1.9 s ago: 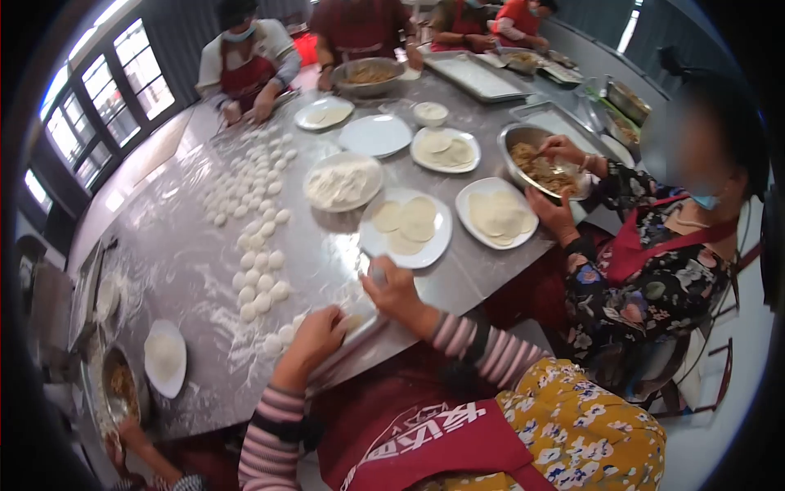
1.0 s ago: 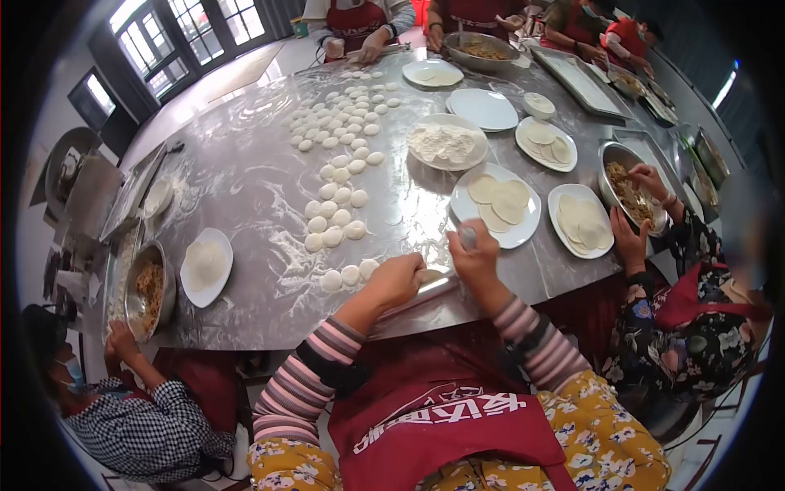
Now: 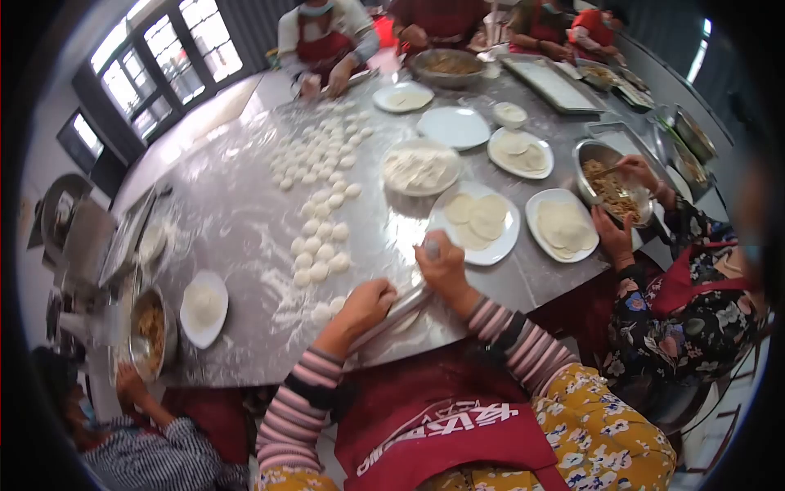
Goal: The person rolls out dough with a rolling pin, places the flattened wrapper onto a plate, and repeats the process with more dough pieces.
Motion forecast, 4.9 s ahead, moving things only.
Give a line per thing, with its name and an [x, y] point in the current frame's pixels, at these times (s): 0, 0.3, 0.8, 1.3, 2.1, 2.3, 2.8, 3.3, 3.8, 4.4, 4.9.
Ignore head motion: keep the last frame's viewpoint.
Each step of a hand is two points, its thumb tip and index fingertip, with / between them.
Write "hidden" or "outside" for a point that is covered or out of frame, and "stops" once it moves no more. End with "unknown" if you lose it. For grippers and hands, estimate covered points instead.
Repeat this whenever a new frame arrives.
metal rolling pin with upright handle: [392, 319] [411, 339] [396, 341] [394, 343] [408, 341] [397, 325] [401, 345] [398, 324] [399, 320] [408, 342] [405, 343]
flat round dough wrapper: [402, 317] [430, 282] [475, 222] stops
white dough piece: [339, 304] [339, 304] [339, 304] [339, 304] [404, 318] [404, 318] [403, 316] [404, 306] [404, 307] [412, 311] [411, 313]
white dough piece: [321, 313] [321, 313] [321, 313] [370, 286] [399, 282] stops
left hand: [393, 300]/[393, 299] [433, 268]/[432, 269] [320, 292]/[310, 284] [373, 284]/[357, 276] [402, 310]/[396, 308] [402, 304]/[398, 302] [398, 312]/[393, 310] [399, 307]/[395, 305] [404, 296]/[397, 295] [403, 303]/[400, 300] [398, 302]/[396, 300]
right hand: [419, 251]/[430, 247] [445, 297]/[458, 290] [444, 292]/[456, 285] [444, 288]/[456, 285] [438, 273]/[449, 268] [434, 267]/[445, 260] [443, 279]/[453, 271] [431, 264]/[443, 260] [426, 256]/[437, 251] [441, 282]/[455, 277] [443, 285]/[456, 281]

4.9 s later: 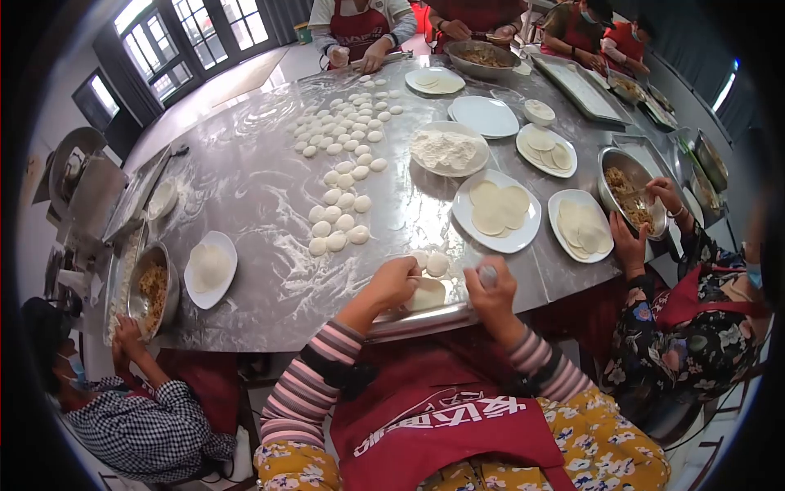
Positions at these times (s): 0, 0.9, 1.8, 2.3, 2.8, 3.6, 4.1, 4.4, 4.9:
metal rolling pin with upright handle: [421, 322] [432, 320] [418, 308] [415, 294] [414, 302] [418, 295] [419, 292] [417, 319] [425, 318]
white dough piece: [426, 293] [503, 212] stops
white dough piece: [438, 264] [445, 263] [420, 289] [420, 278] [427, 283] [427, 272] [429, 274] [427, 292] [443, 269]
left hand: [415, 280]/[413, 278] [446, 258]/[445, 242] [417, 282]/[413, 281] [417, 277]/[414, 272] [420, 280]/[417, 275] [422, 277]/[415, 274] [422, 272]/[419, 271] [417, 284]/[415, 282] [446, 248]/[440, 247]
right hand: [465, 266]/[479, 264] [469, 283]/[483, 278] [456, 244]/[466, 241] [446, 233]/[459, 229] [452, 243]/[464, 238] [447, 234]/[461, 229] [448, 233]/[461, 228] [461, 254]/[474, 250] [466, 278]/[480, 271]

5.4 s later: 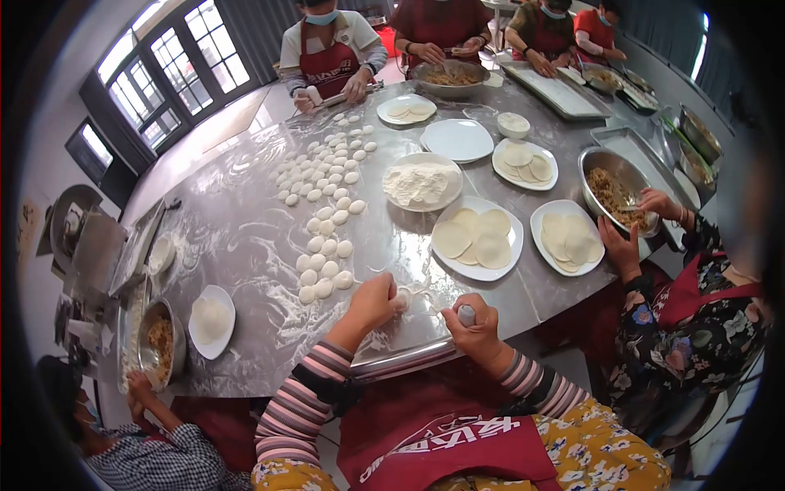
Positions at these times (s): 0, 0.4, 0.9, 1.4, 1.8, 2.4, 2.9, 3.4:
metal rolling pin with upright handle: [405, 361] [403, 345] [402, 352] [398, 352] [403, 360] [398, 340] [401, 345] [406, 354]
white dough piece: [400, 302] [413, 319] [410, 325] [413, 328] [414, 326] [409, 313] [412, 319] [414, 326]
left hand: [399, 305]/[392, 292] [408, 315]/[406, 309] [402, 313]/[400, 310] [401, 319]/[399, 316] [407, 326]/[401, 321] stops
right hand: [444, 314]/[456, 308] [434, 289]/[444, 285] [436, 292]/[447, 285] [436, 292]/[445, 289] [438, 304]/[453, 293] [421, 276]/[433, 269] [429, 283]/[440, 278] [439, 299]/[452, 293]

